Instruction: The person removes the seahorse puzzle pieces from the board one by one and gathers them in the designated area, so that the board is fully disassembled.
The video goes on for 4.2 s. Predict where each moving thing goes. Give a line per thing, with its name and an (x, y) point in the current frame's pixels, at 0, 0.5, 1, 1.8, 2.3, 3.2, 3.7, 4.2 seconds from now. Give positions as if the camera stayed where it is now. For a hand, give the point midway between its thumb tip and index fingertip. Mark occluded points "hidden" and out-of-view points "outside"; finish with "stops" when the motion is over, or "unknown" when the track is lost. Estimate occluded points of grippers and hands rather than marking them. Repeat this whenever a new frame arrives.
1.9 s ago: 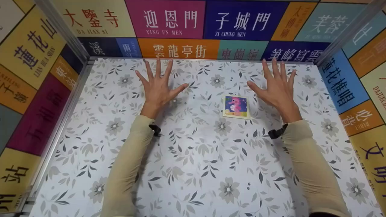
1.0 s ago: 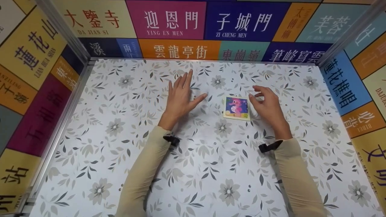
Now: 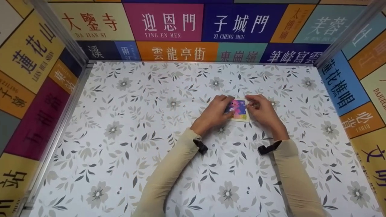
left hand: (238, 102) (242, 102) (243, 101) (244, 102) (244, 103) stops

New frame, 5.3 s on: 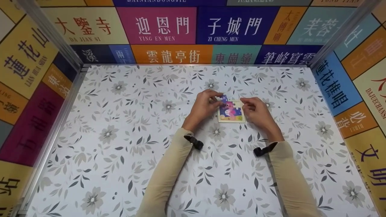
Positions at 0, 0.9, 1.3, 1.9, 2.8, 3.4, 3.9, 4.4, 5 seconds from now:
blue dotted corner puzzle piece: (224, 99) (211, 104) (211, 105) (212, 104) hidden hidden hidden hidden hidden
left hand: (227, 96) (214, 101) (214, 101) (214, 101) (236, 102) stops

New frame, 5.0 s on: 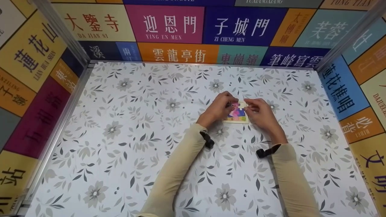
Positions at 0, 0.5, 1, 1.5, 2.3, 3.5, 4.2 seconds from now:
pink seahorse head puzzle piece: (235, 105) (233, 101) (219, 99) (209, 101) (208, 104) hidden hidden
left hand: (240, 101) (237, 98) (223, 97) (212, 98) (211, 101) (228, 101) (230, 104)

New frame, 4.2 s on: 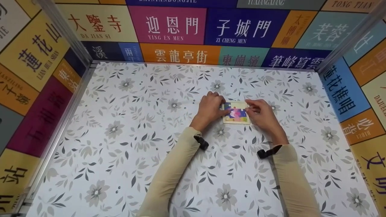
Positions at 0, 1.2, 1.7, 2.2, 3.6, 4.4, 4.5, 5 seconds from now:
green and blue corner puzzle piece: (227, 105) (229, 105) (229, 104) (229, 103) (200, 103) stops
left hand: (231, 105) (231, 102) (232, 100) (231, 100) (202, 100) (201, 100) (201, 100) (206, 99)

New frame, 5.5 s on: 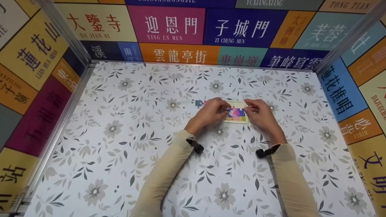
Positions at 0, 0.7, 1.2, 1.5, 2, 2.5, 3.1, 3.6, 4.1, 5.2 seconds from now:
blue edge puzzle piece: (242, 113) (242, 113) (242, 113) (242, 113) (242, 113) (241, 111) (242, 113) (242, 112) (243, 110) (217, 108)
left hand: (233, 107) (242, 108) (243, 108) (242, 108) (243, 107) (244, 107) (246, 108) (246, 108) (246, 106) (220, 106)

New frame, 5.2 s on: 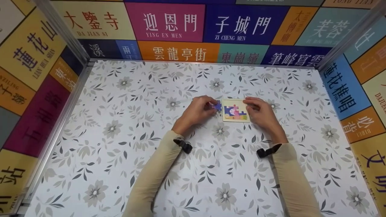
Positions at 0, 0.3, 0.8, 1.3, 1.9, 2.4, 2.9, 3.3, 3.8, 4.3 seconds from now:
left hand: (220, 105) (219, 109) (219, 110) (220, 109) (231, 108) (239, 109) (240, 109) (240, 105) stops

